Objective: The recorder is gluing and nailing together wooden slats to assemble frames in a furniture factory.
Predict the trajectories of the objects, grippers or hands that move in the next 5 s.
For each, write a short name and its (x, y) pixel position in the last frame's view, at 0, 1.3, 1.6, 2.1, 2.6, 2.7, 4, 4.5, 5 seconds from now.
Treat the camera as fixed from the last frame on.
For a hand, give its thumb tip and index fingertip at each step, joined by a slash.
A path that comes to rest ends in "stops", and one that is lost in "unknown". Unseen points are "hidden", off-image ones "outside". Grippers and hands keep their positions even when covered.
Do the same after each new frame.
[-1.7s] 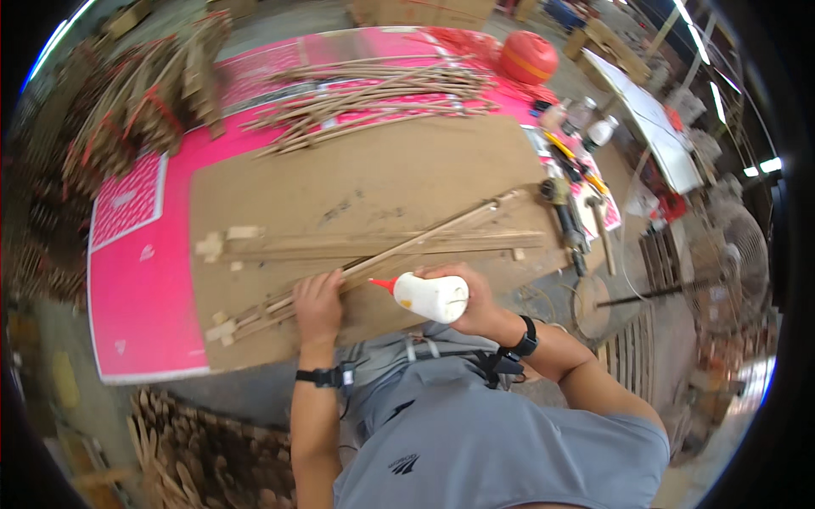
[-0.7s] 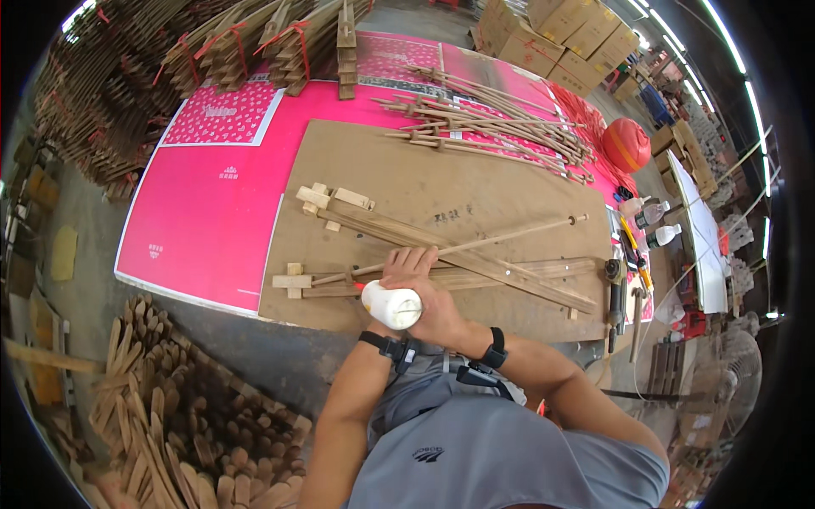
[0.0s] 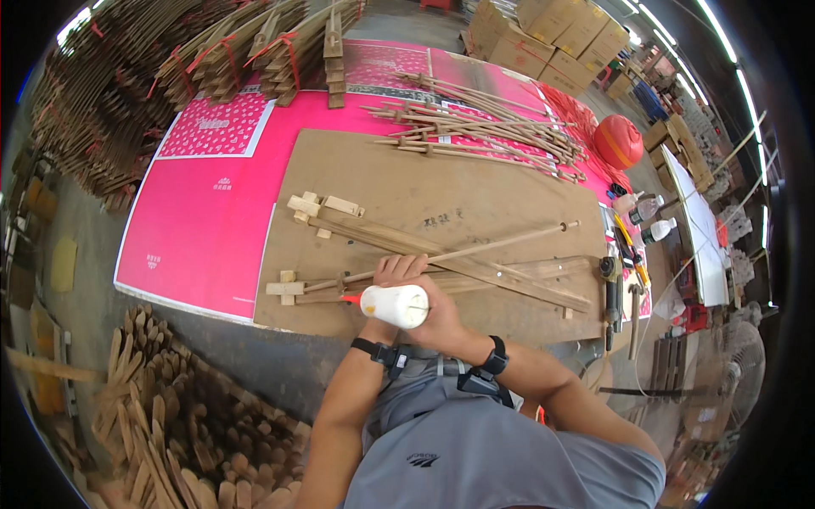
white glue bottle with red nozzle: (393, 304) (511, 305) stops
yellow pneumatic nail gun: (613, 286) (613, 286) (613, 286) (613, 286) (604, 275) (605, 274) (545, 271) (535, 270) (527, 267)
thin wooden rod with collar: (446, 257) (463, 266) (455, 269) (453, 274) (456, 274) (457, 274) (465, 280) (459, 278) (452, 280)
left hand: (429, 282)/(427, 260) (389, 276)/(389, 268) (387, 280)/(389, 271) (391, 283)/(395, 274) (394, 284)/(399, 276) (394, 286)/(400, 277) (400, 290)/(411, 280) (404, 289)/(414, 279) (408, 288)/(413, 280)
right hand: (387, 315)/(391, 288) (487, 301)/(465, 310) (502, 313)/(475, 329) (581, 300)/(586, 300) (595, 291)/(610, 281) (595, 289)/(608, 279) (533, 294)/(539, 287) (522, 295)/(533, 288) (514, 293)/(526, 286)

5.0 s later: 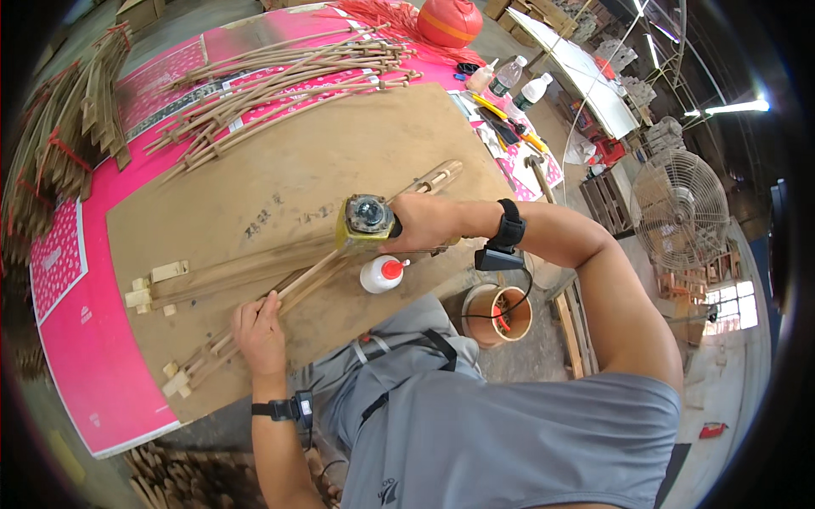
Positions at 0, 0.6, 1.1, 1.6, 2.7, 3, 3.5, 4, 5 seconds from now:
yellow pneumatic nail gun: (377, 223) (470, 161) (489, 169) (506, 179) stops
thin wooden rod with collar: (315, 270) (320, 257) (327, 248) (337, 247) stops
thin wooden rod with collar: hidden hidden hidden hidden hidden hidden (298, 104) (322, 139) (326, 229)
left hand: (277, 305)/(275, 296) (269, 305)/(268, 295) (273, 308)/(270, 294) (368, 339)/(372, 322) (220, 145)/(211, 142) (237, 117)/(225, 108) (232, 103)/(227, 101) (214, 182)/(212, 178) (303, 243)/(303, 230)
right hand: (381, 254)/(395, 234) (480, 189)/(474, 173) (490, 188)/(492, 173) (406, 373)/(391, 350) (377, 312)/(379, 268) (359, 311)/(360, 273) (359, 315)/(358, 276) (357, 310)/(360, 272) (359, 297)/(366, 259)

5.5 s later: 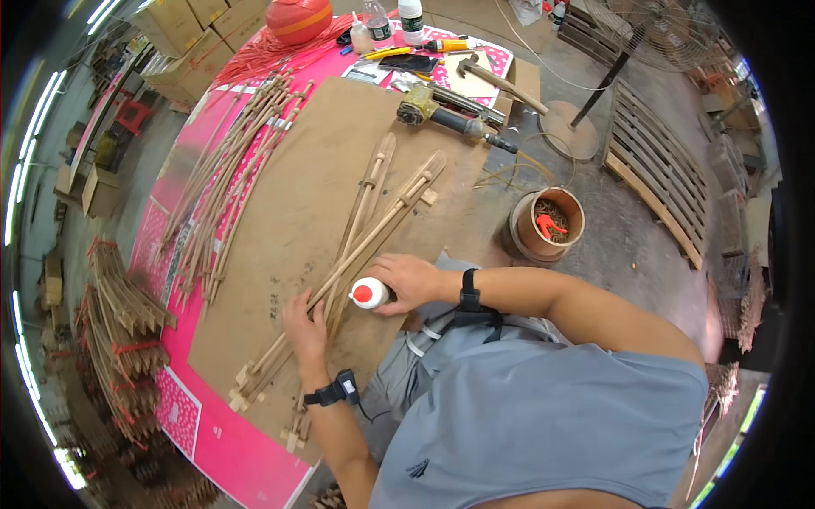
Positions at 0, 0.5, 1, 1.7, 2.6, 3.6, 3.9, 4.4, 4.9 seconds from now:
white glue bottle with red nozzle: (369, 293) (382, 283) (384, 282) (376, 288) (363, 289) (459, 180) (457, 182) (453, 182) (446, 183)
thin wooden rod with collar: (340, 271) (334, 278) (332, 288) (333, 285) (334, 269) (335, 274) (337, 271) stops
left hand: (319, 303)/(309, 291) (329, 297)/(322, 286) (332, 296)/(327, 288) (327, 305)/(319, 293) (310, 303)/(307, 296) stops
right hand: (380, 310)/(367, 279) (387, 308)/(371, 275) (386, 303)/(375, 271) (383, 310)/(371, 280) (371, 268)/(361, 318) (445, 201)/(459, 166) (442, 200)/(457, 168) (438, 199)/(452, 172) (429, 201)/(443, 172)

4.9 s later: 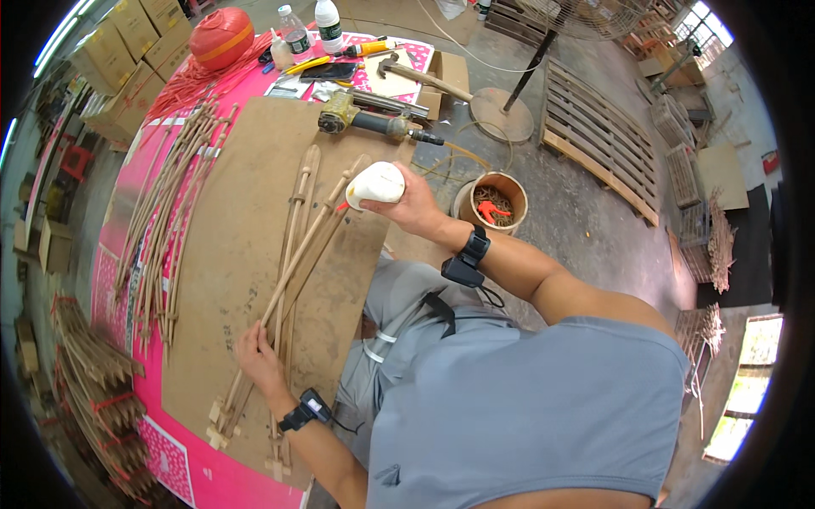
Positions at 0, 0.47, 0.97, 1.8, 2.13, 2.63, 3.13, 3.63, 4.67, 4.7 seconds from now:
white glue bottle with red nozzle: (376, 186) (368, 186) (363, 188) (340, 235) (305, 288) (300, 290) (299, 300) (229, 392) (228, 414) (227, 412)
thin wooden rod with collar: (281, 288) (280, 287) (281, 287) (279, 293) (278, 298) (273, 306) (273, 309) (249, 353) (264, 287) (265, 284)
left hand: (261, 332)/(257, 325) (261, 331)/(257, 325) (262, 331)/(258, 324) (263, 329)/(259, 323) (267, 326)/(262, 320) (268, 323)/(264, 316) (270, 322)/(265, 316) (277, 318)/(269, 311) (271, 299)/(260, 291) (273, 297)/(262, 289)
right hand: (360, 207)/(370, 175) (355, 207)/(364, 176) (354, 207)/(362, 177) (342, 255)/(343, 218) (317, 298)/(310, 264) (318, 286)/(304, 264) (320, 306)/(306, 275) (269, 369)/(238, 344) (254, 385)/(229, 382) (254, 384)/(229, 381)

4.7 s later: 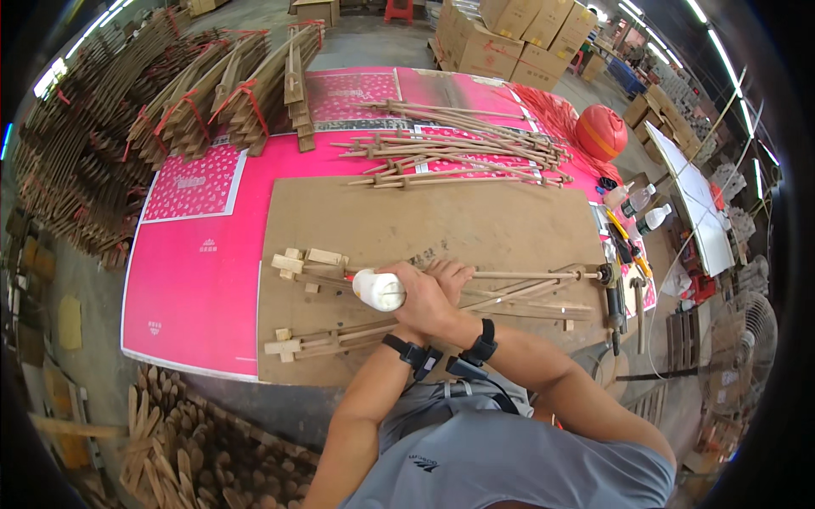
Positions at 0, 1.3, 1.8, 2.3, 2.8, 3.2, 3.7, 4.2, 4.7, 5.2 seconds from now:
white glue bottle with red nozzle: (378, 289) (509, 332) stops
yellow pneumatic nail gun: (614, 293) (614, 293) (614, 293) (614, 293) (603, 275) (611, 263) (528, 287) stops
thin wooden rod with collar: (475, 274) (446, 290) (444, 286) (447, 288) (445, 294) stops
left hand: (465, 284)/(468, 272) (433, 293)/(436, 286) (425, 289)/(429, 282) (429, 292)/(432, 286) (437, 297)/(442, 290) (442, 300)/(447, 293) stops
right hand: (385, 298)/(381, 272) (498, 326)/(473, 338) (535, 335)/(514, 350) (589, 307)/(605, 297) (593, 292)/(608, 278) (598, 280)/(601, 275) (522, 309)/(528, 303) stops

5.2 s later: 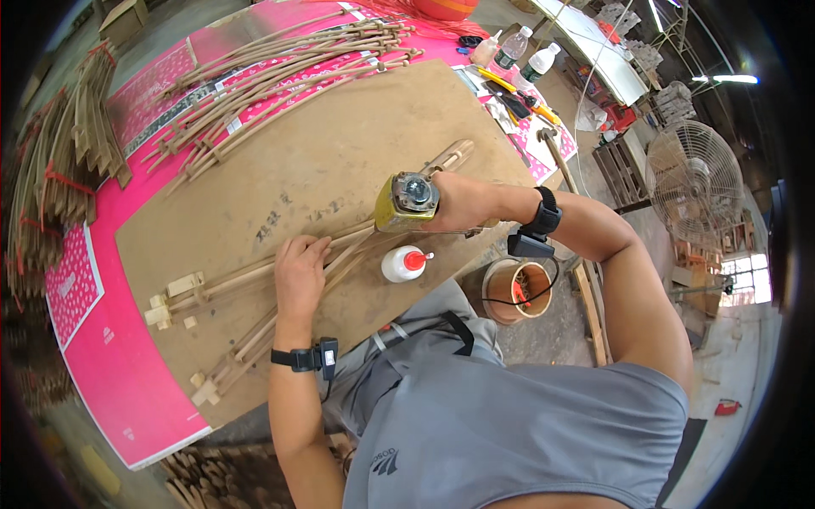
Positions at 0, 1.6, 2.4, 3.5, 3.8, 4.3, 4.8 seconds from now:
yellow pneumatic nail gun: (415, 202) (523, 156) stops
thin wooden rod with collar: (334, 239) (341, 231) (341, 231) (374, 220) (386, 223) stops
left hand: (324, 251)/(326, 241) (198, 303)/(190, 289) (187, 323)/(178, 311) (318, 269)/(308, 242) (310, 274)/(301, 246) (324, 279)/(301, 254) (332, 288)/(303, 261)
right hand: (421, 229)/(420, 212) (500, 185)/(508, 160) (494, 204)/(501, 183) (435, 207)/(438, 203) (472, 186)/(473, 180) (509, 107)/(509, 101) (487, 93)/(489, 86)

